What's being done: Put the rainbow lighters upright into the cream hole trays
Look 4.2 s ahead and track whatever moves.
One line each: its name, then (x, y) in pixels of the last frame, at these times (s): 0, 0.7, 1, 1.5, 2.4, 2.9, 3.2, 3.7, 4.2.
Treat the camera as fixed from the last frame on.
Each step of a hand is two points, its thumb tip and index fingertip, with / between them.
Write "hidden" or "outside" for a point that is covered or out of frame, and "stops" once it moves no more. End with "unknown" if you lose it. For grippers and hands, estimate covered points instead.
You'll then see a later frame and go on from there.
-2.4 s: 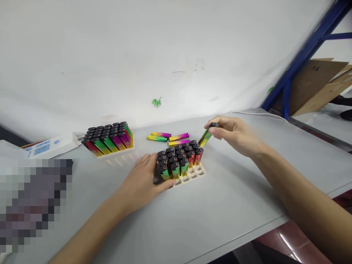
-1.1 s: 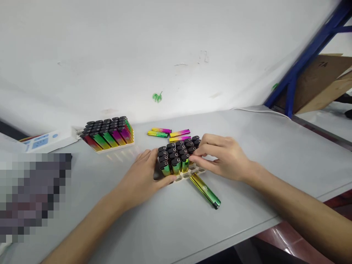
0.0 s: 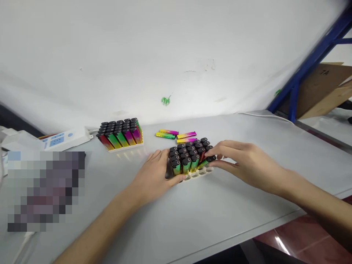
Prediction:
green and gold lighter: (166, 136) (166, 136) (166, 136) (165, 135) (214, 131) (217, 133) (216, 134) (221, 135) (221, 135)
left hand: (184, 175)/(175, 158) (187, 180)/(177, 158) (186, 181)/(177, 160) (183, 185)/(174, 168) (183, 183)/(176, 168) stops
right hand: (212, 161)/(207, 157) (217, 160)/(207, 156) (200, 149)/(194, 145) (170, 141)/(173, 135) (213, 118)/(213, 126) (213, 123)/(209, 130) (214, 123)/(206, 133) (218, 122)/(221, 142) (218, 123)/(222, 142)

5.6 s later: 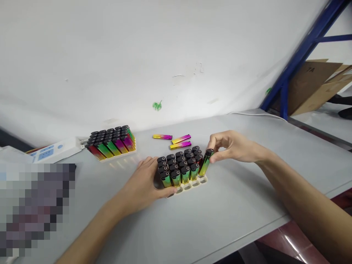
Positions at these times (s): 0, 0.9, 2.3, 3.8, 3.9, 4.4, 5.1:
magenta and gold lighter: (180, 145) (182, 143) (217, 134) (171, 181) stops
magenta and gold lighter: (181, 139) (181, 139) (181, 139) (181, 139) (181, 139) (181, 139) (189, 135)
left hand: (176, 188)/(168, 174) (179, 192)/(176, 171) (177, 182)/(166, 171) (178, 192)/(173, 169) (178, 192)/(175, 169) (180, 192)/(173, 170) (177, 189)/(172, 166)
right hand: (208, 161)/(212, 157) (191, 148)/(188, 144) (213, 125)/(220, 140) (177, 185)/(174, 178) (175, 186)/(173, 179) (171, 182)/(172, 172) (195, 134)/(197, 136)

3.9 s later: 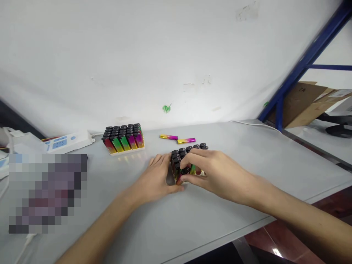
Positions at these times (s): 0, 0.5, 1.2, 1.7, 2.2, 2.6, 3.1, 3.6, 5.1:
magenta and gold lighter: (186, 140) (186, 140) (194, 138) (212, 136) (214, 136) (212, 136) (214, 129) (199, 166) (196, 170)
right hand: (184, 179)/(183, 172) (180, 175)/(182, 167) (200, 137)/(202, 138) (210, 125)/(212, 139) (213, 125)/(213, 138) (211, 129)/(212, 138) (213, 123)/(215, 128) (203, 167)/(206, 159) (202, 133)/(199, 141)

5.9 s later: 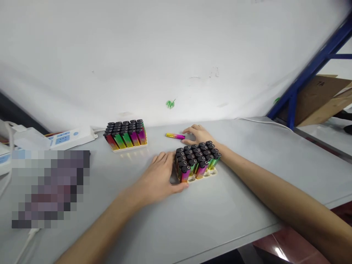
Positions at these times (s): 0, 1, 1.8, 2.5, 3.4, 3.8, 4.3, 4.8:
cream hole tray with lighters: (196, 165) (196, 165) (196, 165) (194, 162) (181, 148) (181, 148) (176, 142) (162, 135)
magenta and gold lighter: (185, 174) (185, 174) (185, 174) (181, 170) (168, 155) (170, 154) (163, 145) (148, 136)
magenta and gold lighter: (201, 169) (201, 169) (201, 169) (197, 167) (183, 151) (184, 151) (176, 145) (161, 135)
magenta and gold lighter: (176, 136) (213, 133) (221, 138) (219, 134) (202, 148) (197, 149) (189, 145) (173, 133)
left hand: (186, 183)/(179, 166) (185, 183)/(179, 165) (185, 183)/(179, 164) (181, 178)/(176, 161) (170, 163)/(165, 147) (170, 163)/(164, 148) (165, 154)/(156, 140) (152, 148)/(149, 151)
right hand: (183, 141)/(183, 135) (208, 130)/(206, 133) (219, 125)/(221, 145) (218, 123)/(213, 136) (203, 144)/(205, 146) (196, 154)/(200, 156) (190, 154)/(191, 150) (182, 142)/(175, 139)

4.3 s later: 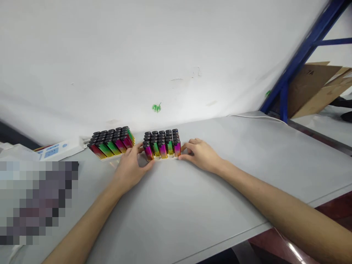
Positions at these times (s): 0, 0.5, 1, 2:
cream hole tray with lighters: (162, 147) (150, 141) stops
magenta and gold lighter: (149, 151) (134, 143) stops
magenta and gold lighter: (163, 150) (148, 141) stops
magenta and gold lighter: (177, 148) (161, 138) stops
left hand: (153, 160)/(145, 146) (140, 154)/(138, 157) (166, 172)/(166, 163) (171, 182)/(173, 168)
right hand: (178, 157)/(181, 153) (171, 146)/(165, 143) (181, 161)/(176, 151) (187, 164)/(182, 153)

